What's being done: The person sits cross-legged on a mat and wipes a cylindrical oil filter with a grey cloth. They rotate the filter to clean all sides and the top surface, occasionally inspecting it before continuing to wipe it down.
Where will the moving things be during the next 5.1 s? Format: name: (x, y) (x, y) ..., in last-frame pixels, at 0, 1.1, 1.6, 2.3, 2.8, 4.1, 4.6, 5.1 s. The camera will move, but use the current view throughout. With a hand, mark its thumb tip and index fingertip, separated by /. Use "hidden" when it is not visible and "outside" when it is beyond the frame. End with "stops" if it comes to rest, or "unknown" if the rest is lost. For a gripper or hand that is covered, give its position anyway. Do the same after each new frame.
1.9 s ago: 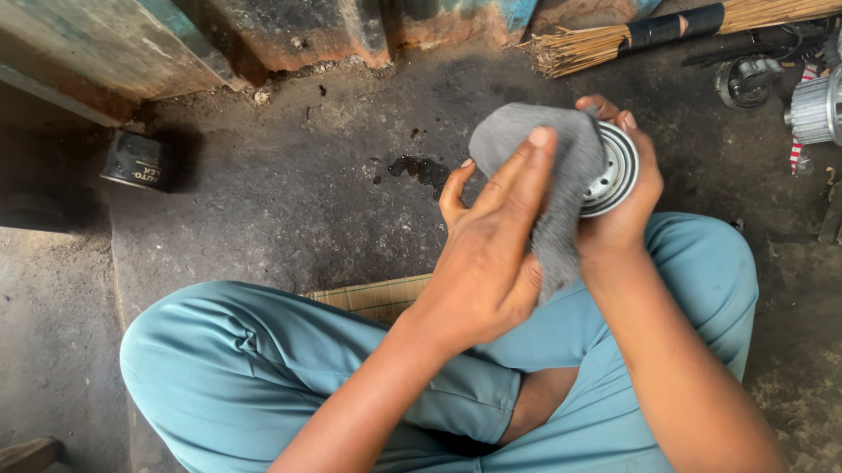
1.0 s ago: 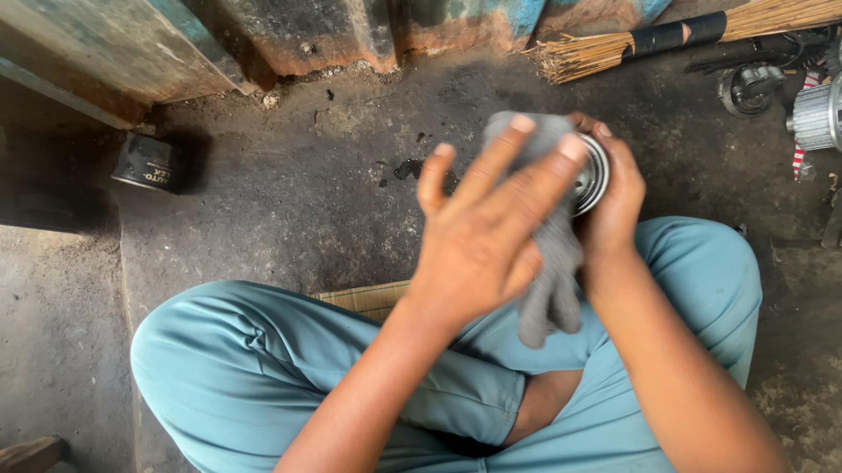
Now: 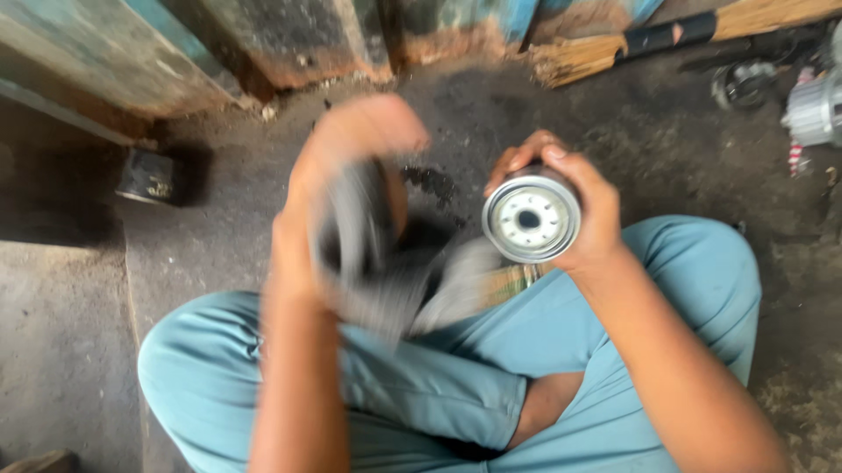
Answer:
black oil filter with silver top: (533, 215) (510, 183) (502, 182) (521, 170) (557, 155) (503, 190) (497, 199) (492, 202)
grey cloth: (388, 256) (513, 405) (513, 405) (513, 405) (446, 269) (428, 317) stops
left hand: (359, 197)/(403, 179) (491, 206)/(474, 168) (505, 211)/(472, 154) (508, 318)/(490, 279) (432, 281)/(430, 271) (495, 219)/(462, 158) (494, 227)/(465, 171) (490, 239)/(459, 176)
right hand: (553, 158)/(522, 175) (540, 135)/(516, 146) (532, 135)/(512, 146) (555, 127)/(535, 135) (593, 120)/(571, 130) (530, 141)/(509, 154) (520, 147)/(499, 162) (513, 154)/(496, 168)

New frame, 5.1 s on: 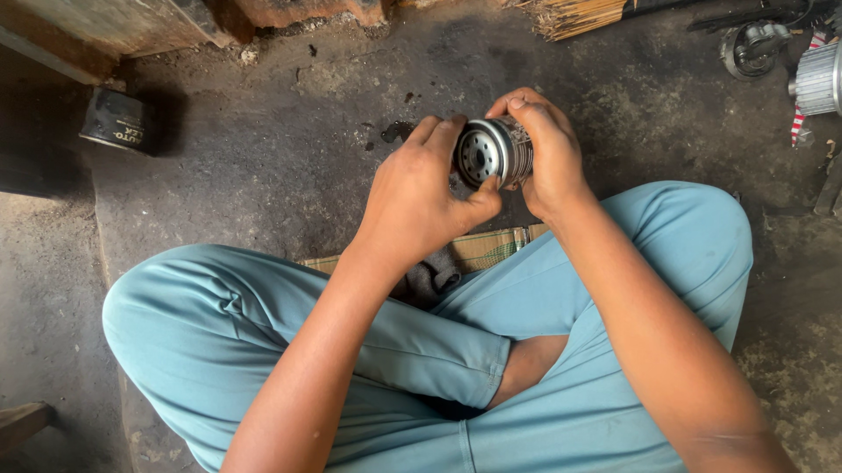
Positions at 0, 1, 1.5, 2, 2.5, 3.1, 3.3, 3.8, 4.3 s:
black oil filter with silver top: (493, 152) (510, 147) (503, 157) (510, 152) (510, 156) (495, 164) (494, 159) (483, 165) (484, 173)
left hand: (489, 190)/(460, 122) (481, 155)/(485, 116) (478, 143)/(472, 126) (491, 158)/(481, 119) (490, 145)/(483, 119) (470, 136)/(469, 124) (469, 128)/(469, 119) (487, 156)/(482, 130) (517, 182)/(496, 142)
right hand: (518, 102)/(499, 117) (539, 96)/(515, 105) (529, 107)/(506, 119) (540, 98)/(513, 111) (536, 102)/(511, 114) (520, 111)/(496, 120) (519, 114)/(496, 120) (511, 113)/(484, 127) (501, 120)/(473, 127)

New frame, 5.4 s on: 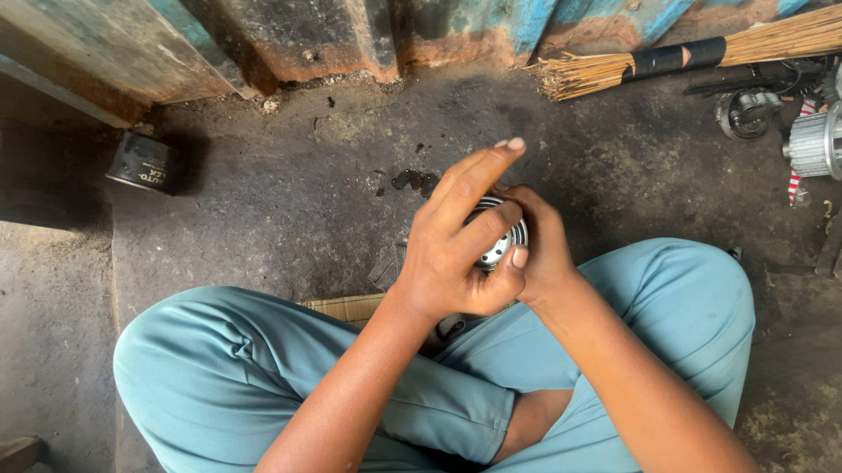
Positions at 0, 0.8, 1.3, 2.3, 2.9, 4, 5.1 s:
black oil filter with silver top: (496, 234) (506, 235) (518, 217) (520, 215) (518, 215) (523, 219) (505, 237)
left hand: (524, 241)/(512, 216) (529, 245)/(514, 199) (517, 249)/(519, 173) (514, 259)/(497, 180) (498, 238)/(493, 178) (505, 261)/(502, 176) (506, 251)/(501, 189)
right hand: (499, 209)/(488, 206) (519, 199)/(503, 203) (546, 171)/(531, 174) (549, 174)/(527, 178) (556, 171)/(530, 174) (553, 174)/(530, 178) (524, 187)/(507, 197)

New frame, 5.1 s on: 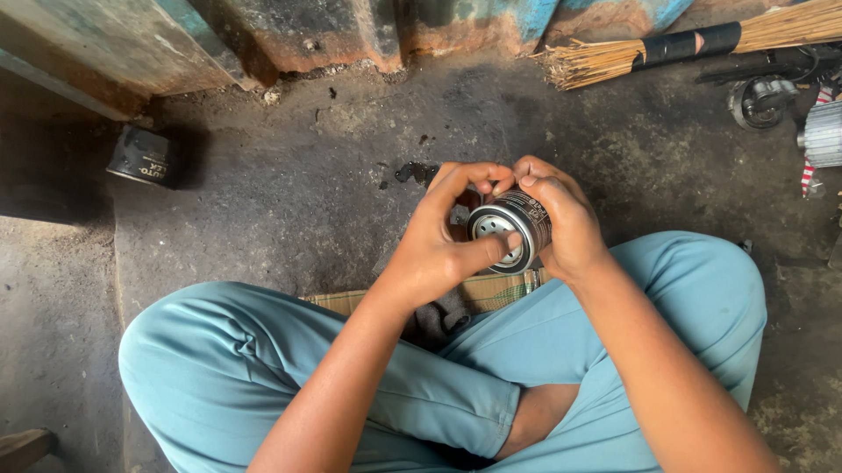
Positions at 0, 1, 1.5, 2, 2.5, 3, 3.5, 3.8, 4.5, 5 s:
black oil filter with silver top: (510, 230) (541, 204) (532, 208) (522, 216) (537, 206) (541, 202) (536, 221) (534, 222) (533, 224) (562, 208)
left hand: (511, 243)/(506, 180) (505, 226)/(504, 176) (542, 240)/(490, 156) (500, 186)/(431, 133) (532, 217)/(460, 140) (519, 212)/(464, 143) (513, 209)/(469, 142) (532, 226)/(471, 136) (523, 221)/(440, 118) (554, 245)/(487, 158)
right hand: (529, 179)/(513, 189) (576, 157)/(543, 164) (563, 162)/(536, 169) (552, 167)/(528, 173) (574, 163)/(542, 168) (576, 160)/(540, 164) (565, 166)/(530, 180) (569, 168)/(541, 175) (565, 170)/(537, 180) (599, 158)/(568, 162)

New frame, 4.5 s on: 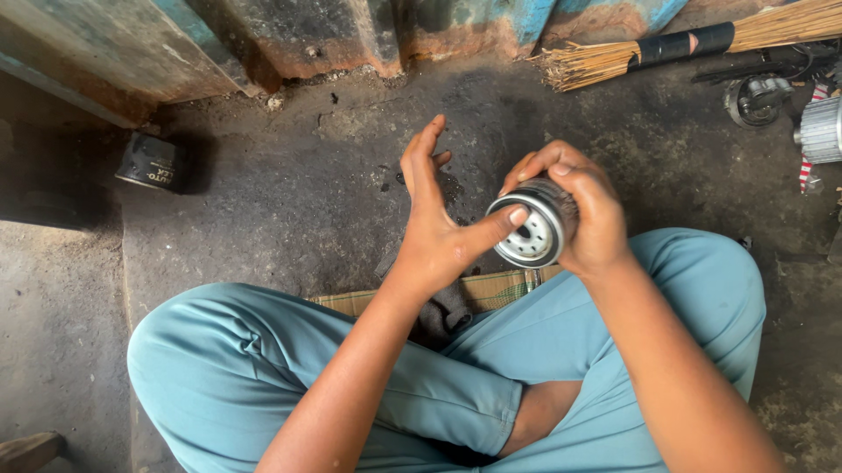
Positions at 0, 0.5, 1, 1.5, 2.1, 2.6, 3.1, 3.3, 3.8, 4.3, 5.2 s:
black oil filter with silver top: (531, 222) (560, 206) (543, 223) (569, 206) (553, 194) (569, 169) (569, 178) (571, 178) (578, 174) (577, 171) (556, 182)
grey cloth: (429, 297) (429, 297) (429, 297) (429, 297) (429, 297) (429, 297) (444, 304) (446, 306) (494, 230) (425, 231) (411, 217)
left hand: (522, 219)/(439, 119) (552, 243)/(486, 158) (542, 234)/(456, 133) (550, 239)/(465, 140) (511, 217)/(438, 129) (428, 251)/(413, 214) (434, 286)/(418, 259) (434, 283)/(425, 264) (446, 195)/(434, 202) (395, 180)/(383, 168) (404, 175)/(373, 143)
right hand: (563, 168)/(535, 179) (596, 156)/(566, 160) (573, 169)/(542, 178) (608, 153)/(573, 162) (589, 144)/(561, 150) (606, 127)/(574, 132) (604, 129)/(571, 137) (607, 129)/(574, 137) (612, 127)/(580, 137) (613, 126)/(580, 132) (588, 136)/(554, 143)

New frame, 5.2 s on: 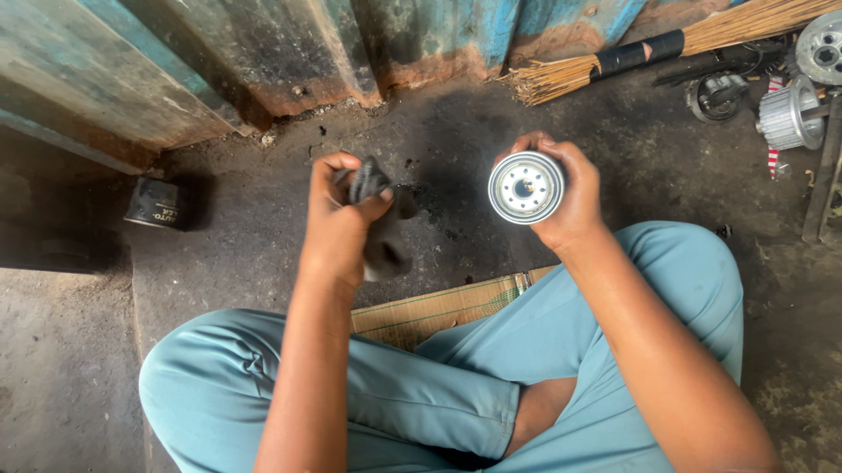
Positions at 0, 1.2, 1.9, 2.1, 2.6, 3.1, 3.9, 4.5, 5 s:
black oil filter with silver top: (528, 187) (531, 192) (508, 188) (496, 175) (467, 171) (469, 172) (404, 181) (428, 201) (444, 201)
grey cloth: (379, 213) (547, 208) (424, 193) (427, 190) (420, 203) (435, 187) (412, 181) (438, 192) (450, 191)
left hand: (386, 191)/(355, 165) (475, 232)/(463, 229) (382, 190)/(382, 156) (411, 188)/(406, 154) (408, 186)/(411, 154) (432, 201)/(410, 123) (401, 178)/(364, 170) (445, 189)/(408, 168) (478, 216)/(445, 174)
right hand: (551, 142)/(521, 152) (532, 151)/(503, 159) (538, 144)/(508, 148) (529, 148)/(499, 139) (497, 180)/(476, 140) (500, 177)/(480, 142) (512, 154)/(505, 143) (455, 225)/(435, 173) (478, 195)/(460, 171)

